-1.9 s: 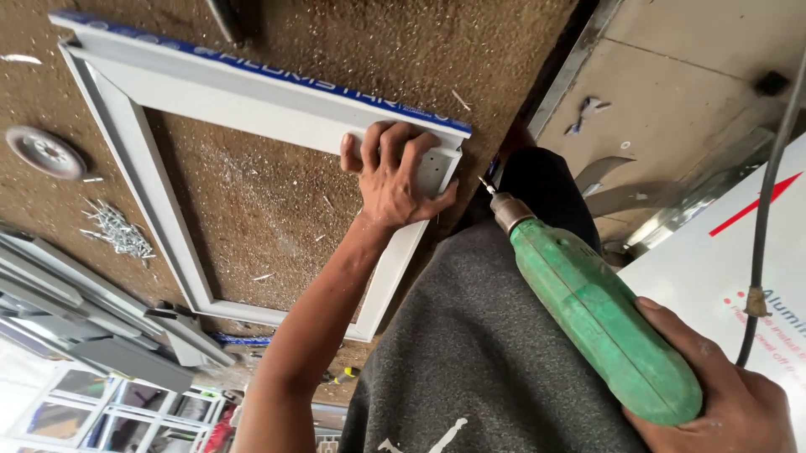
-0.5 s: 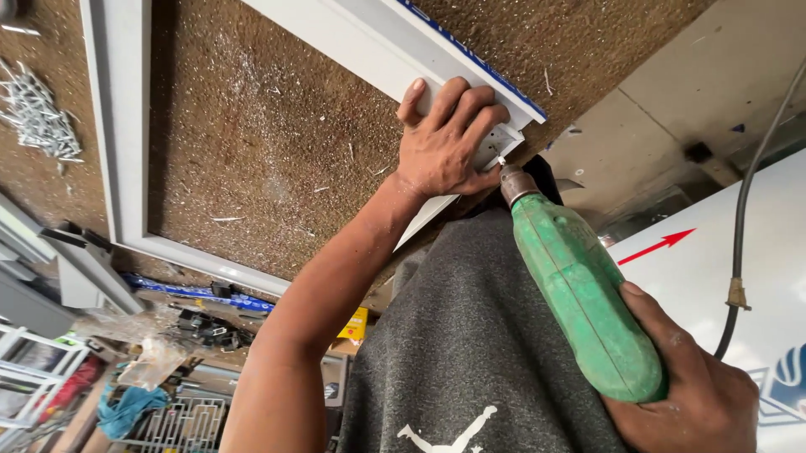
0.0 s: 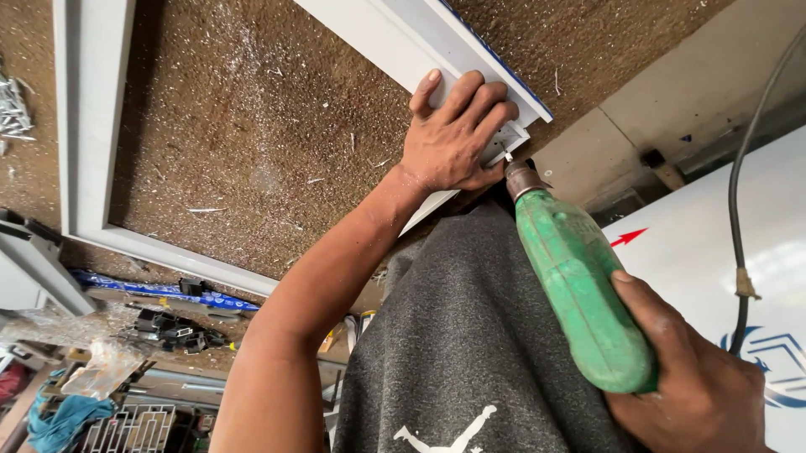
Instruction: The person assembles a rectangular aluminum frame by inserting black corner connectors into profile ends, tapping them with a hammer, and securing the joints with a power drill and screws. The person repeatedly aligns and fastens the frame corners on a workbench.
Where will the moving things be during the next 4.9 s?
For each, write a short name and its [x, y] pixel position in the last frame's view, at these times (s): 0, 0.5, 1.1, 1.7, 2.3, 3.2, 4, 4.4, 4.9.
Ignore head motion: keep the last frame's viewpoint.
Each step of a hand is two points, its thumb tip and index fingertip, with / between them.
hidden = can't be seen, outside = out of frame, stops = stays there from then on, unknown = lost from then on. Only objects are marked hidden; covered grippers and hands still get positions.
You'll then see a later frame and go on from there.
green electric drill: [579, 287] [562, 286] [557, 285] [542, 281] outside outside stops
black and red hand rivet gun: outside outside outside outside outside [379, 215] [190, 393] outside [613, 444]
left hand: [517, 157]/[505, 110] [513, 165]/[502, 115] [511, 163]/[500, 121] [513, 162]/[504, 122] [513, 167]/[527, 107] [416, 255]/[428, 169] [274, 393]/[216, 326] [432, 443]/[377, 337] [590, 432]/[564, 319]
right hand: [618, 340]/[625, 281] [602, 360]/[604, 278] [587, 361]/[598, 276] [586, 340]/[577, 267] outside [474, 229]/[428, 170] [217, 218]/[210, 222] [478, 275]/[466, 251] [686, 347]/[665, 334]

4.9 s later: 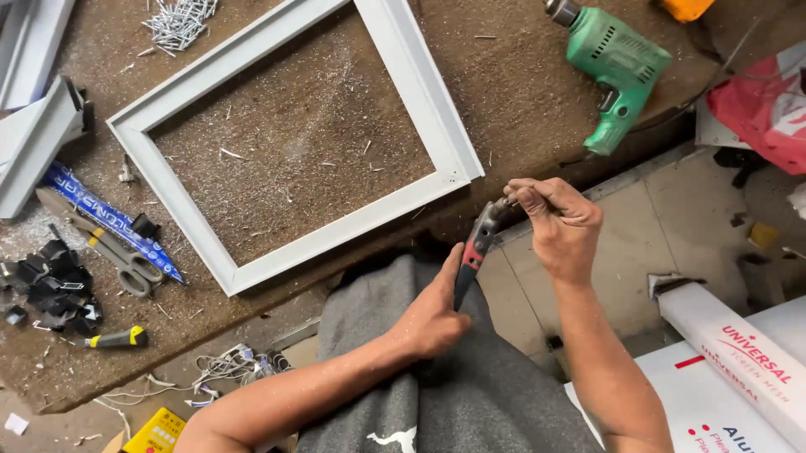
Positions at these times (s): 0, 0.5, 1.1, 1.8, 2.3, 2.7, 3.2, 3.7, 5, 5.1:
black and red hand rivet gun: [474, 255] [481, 257] [516, 262] [487, 265] [475, 231] [476, 231] [481, 233] [470, 210] [471, 231] [469, 238]
silver blind rivet: [511, 199] [515, 202] [527, 188] [473, 203] [456, 171] hidden hidden hidden hidden hidden
left hand: [460, 322]/[460, 241] [472, 321]/[468, 241] [491, 311]/[503, 230] [456, 202]/[463, 161] [466, 197]/[463, 163] [464, 199]/[464, 161] [468, 191]/[462, 159] [462, 192]/[467, 162] [459, 197]/[456, 169] [457, 194]/[454, 168]
right hand: [516, 184]/[508, 187] [511, 199]/[505, 187] [546, 271]/[489, 221] [478, 261]/[474, 256] [470, 219]/[465, 224] [458, 222]/[470, 226] [459, 214]/[471, 227] [450, 198]/[469, 185] [434, 262]/[449, 247] [429, 248]/[450, 248]

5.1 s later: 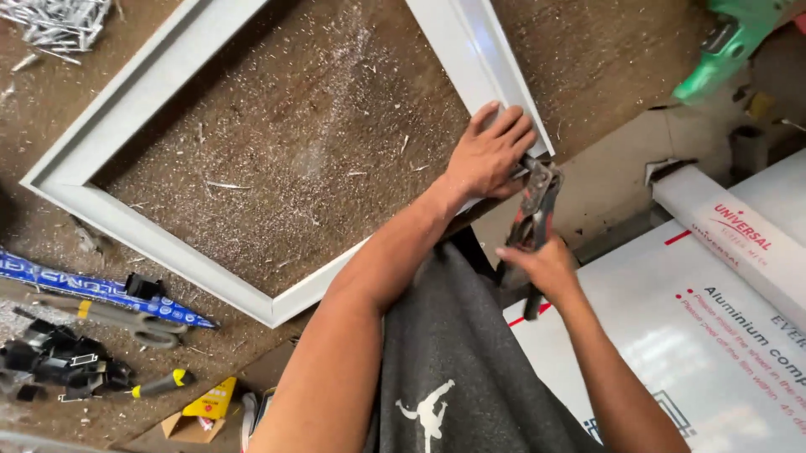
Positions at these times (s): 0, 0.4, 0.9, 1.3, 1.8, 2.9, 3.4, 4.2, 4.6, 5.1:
black and red hand rivet gun: [535, 220] [541, 220] [531, 205] [642, 288] [299, 206] [437, 218] [554, 240] [603, 231] [555, 232] [548, 220]
silver blind rivet: hidden hidden hidden hidden hidden [469, 93] [585, 143] [593, 162] [535, 169] hidden
left hand: [523, 179]/[522, 151] [530, 186]/[524, 139] [517, 183]/[524, 134] [514, 188]/[526, 132] [358, 274]/[341, 259] [456, 327]/[443, 302] [571, 343]/[554, 328] [567, 277]/[540, 276] [524, 186]/[539, 136] [529, 178]/[534, 136]
right hand: [502, 251]/[519, 240] [553, 278]/[555, 246] [512, 227]/[528, 218] [664, 311]/[663, 304] [273, 64]/[253, 44] [460, 153]/[471, 129] [654, 216]/[654, 214] [643, 263]/[590, 242] [573, 224]/[559, 201] [546, 217]/[548, 208]

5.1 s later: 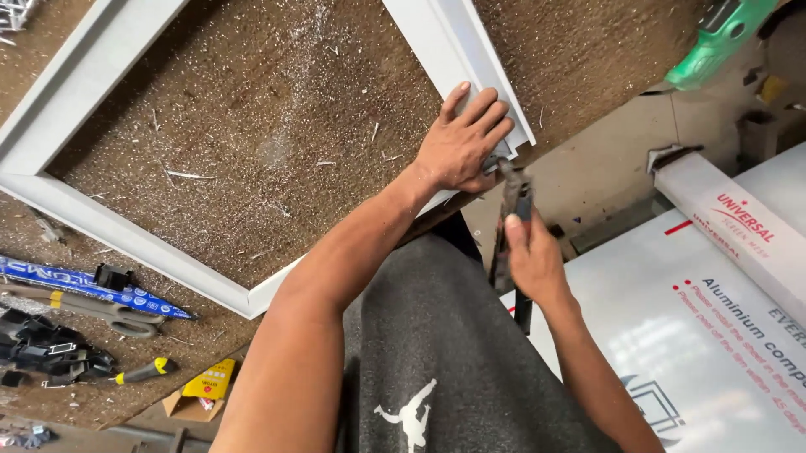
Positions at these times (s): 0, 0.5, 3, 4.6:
green electric drill: [728, 28] [728, 28] hidden [597, 290]
black and red hand rivet gun: [514, 220] [516, 215] [499, 96] [499, 96]
left hand: [497, 175]/[502, 130] [501, 173]/[508, 128] [462, 173]/[482, 134] [465, 171]/[469, 131]
right hand: [510, 217]/[516, 206] [499, 184]/[517, 162] unknown

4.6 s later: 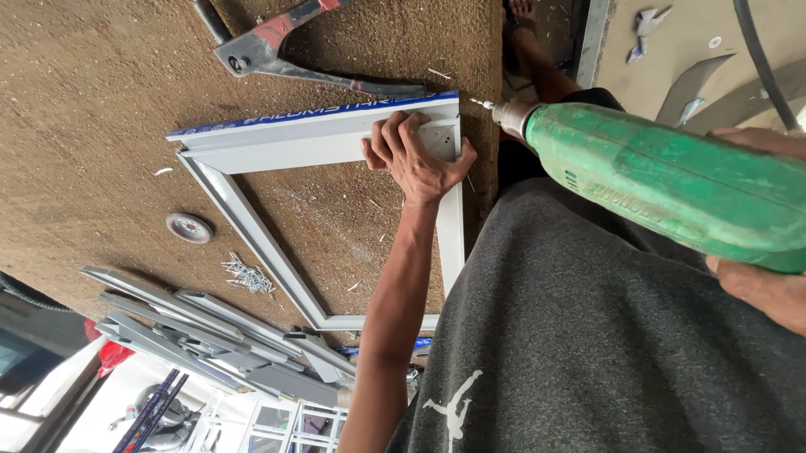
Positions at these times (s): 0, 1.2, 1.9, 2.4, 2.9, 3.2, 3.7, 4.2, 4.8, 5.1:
green electric drill: [667, 176] [597, 212] [646, 155] [514, 232] [675, 59] outside outside stops
black and red hand rivet gun: [283, 48] [283, 48] [283, 48] [283, 48] [283, 48] [283, 48] [355, 54] [539, 173] [542, 158] [549, 142]
left hand: [464, 142]/[423, 121] [482, 142]/[437, 121] [480, 141]/[438, 119] [478, 143]/[431, 129] [481, 141]/[431, 120] [493, 139]/[442, 111] [494, 137]/[444, 110] [488, 138]/[440, 114] [503, 129]/[444, 93] [506, 125]/[447, 81]
right hand: [711, 252]/[725, 139] [649, 269]/[622, 191] [656, 235]/[657, 132] [577, 276]/[508, 229] [720, 133]/[679, 7] outside [374, 91]/[330, 34] [528, 172]/[530, 144] [526, 176]/[541, 147] [520, 170]/[555, 156]

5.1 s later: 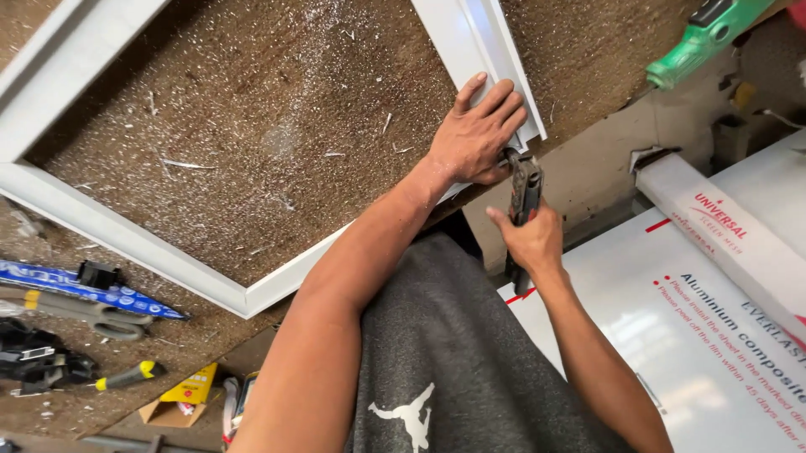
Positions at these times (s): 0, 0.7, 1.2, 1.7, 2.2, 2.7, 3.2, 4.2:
black and red hand rivet gun: [524, 208] [528, 210] [534, 217] [519, 198] [621, 62] outside stops
left hand: [512, 173]/[521, 108] [515, 170]/[517, 132] [510, 169]/[518, 131] [513, 168]/[520, 126] [523, 161]/[536, 92] outside outside outside
right hand: [491, 208]/[517, 219] [498, 240]/[512, 236] [531, 258]/[535, 216] [499, 215]/[517, 221] [614, 116]/[647, 76] outside outside outside

